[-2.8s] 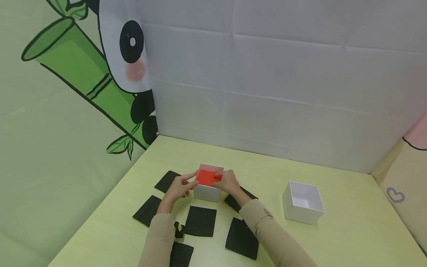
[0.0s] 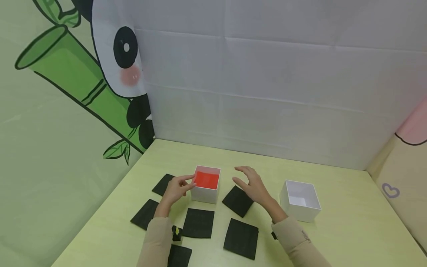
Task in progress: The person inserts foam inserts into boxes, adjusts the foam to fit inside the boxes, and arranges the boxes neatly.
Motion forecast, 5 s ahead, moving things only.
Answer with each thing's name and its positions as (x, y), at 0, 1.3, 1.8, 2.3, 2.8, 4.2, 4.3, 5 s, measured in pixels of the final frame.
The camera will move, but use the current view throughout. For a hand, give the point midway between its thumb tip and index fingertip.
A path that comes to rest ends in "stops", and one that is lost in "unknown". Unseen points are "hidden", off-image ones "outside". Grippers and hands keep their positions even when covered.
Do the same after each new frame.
left hand: (190, 179) (192, 181) (198, 187) (204, 194) (210, 199) (234, 206) stops
right hand: (228, 173) (271, 182) (285, 185) (302, 190) (312, 196) (310, 198) stops

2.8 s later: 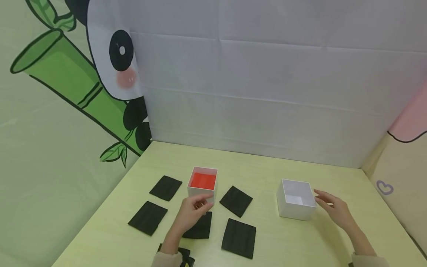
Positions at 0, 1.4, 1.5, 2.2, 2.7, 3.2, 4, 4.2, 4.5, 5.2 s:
black foam square: (236, 201) (236, 201) (236, 201) (236, 201) (240, 202) (240, 202) (240, 203) (241, 201) (245, 200) (259, 190)
left hand: (208, 199) (231, 206) (232, 205) (234, 205) (235, 205) (233, 204) (229, 194) (231, 193) (234, 190) (244, 184)

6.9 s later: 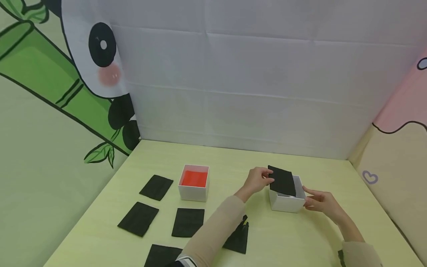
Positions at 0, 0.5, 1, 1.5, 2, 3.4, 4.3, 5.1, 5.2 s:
black foam square: (282, 181) (288, 183) (288, 185) (289, 185) (289, 185) (289, 187) (294, 190) (297, 192) (298, 193)
left hand: (267, 176) (272, 178) (273, 181) (275, 180) (278, 185) (278, 196) (295, 186) (299, 192) (298, 194)

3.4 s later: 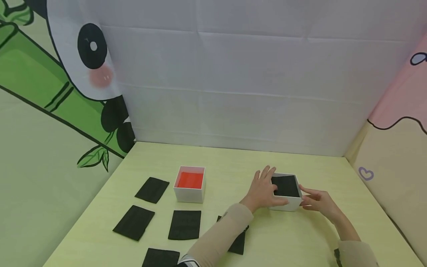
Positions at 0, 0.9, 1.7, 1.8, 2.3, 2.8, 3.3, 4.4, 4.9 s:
black foam square: (286, 185) (291, 189) (294, 191) (294, 191) (292, 192) (290, 192) (286, 189) (286, 186) (286, 186)
left hand: (275, 195) (291, 186) (296, 191) (295, 193) (295, 196) (293, 197) (283, 197) (258, 197) (245, 202)

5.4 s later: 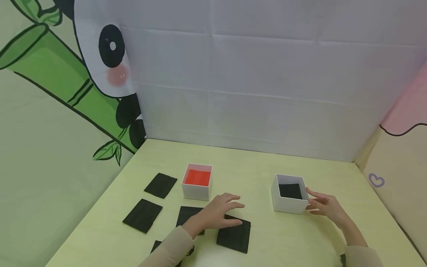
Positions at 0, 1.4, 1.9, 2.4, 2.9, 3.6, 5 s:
black foam square: (234, 234) (235, 234) (234, 235) (235, 235) (236, 235) (248, 226) (271, 196)
left hand: (237, 213) (223, 230) (223, 230) (224, 229) (225, 227) (237, 217) (255, 186)

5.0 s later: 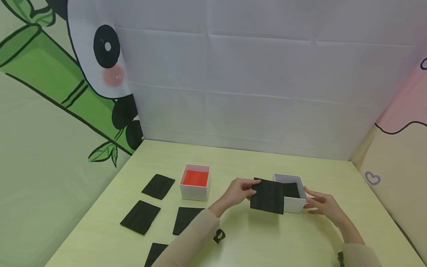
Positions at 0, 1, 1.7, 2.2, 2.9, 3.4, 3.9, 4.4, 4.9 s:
black foam square: (268, 196) (289, 186) (290, 185) (290, 185) (289, 185) (290, 188) (290, 187) (291, 188) (294, 189)
left hand: (252, 186) (272, 177) (274, 176) (275, 178) (275, 182) (276, 184) (283, 192) (284, 195) (292, 195)

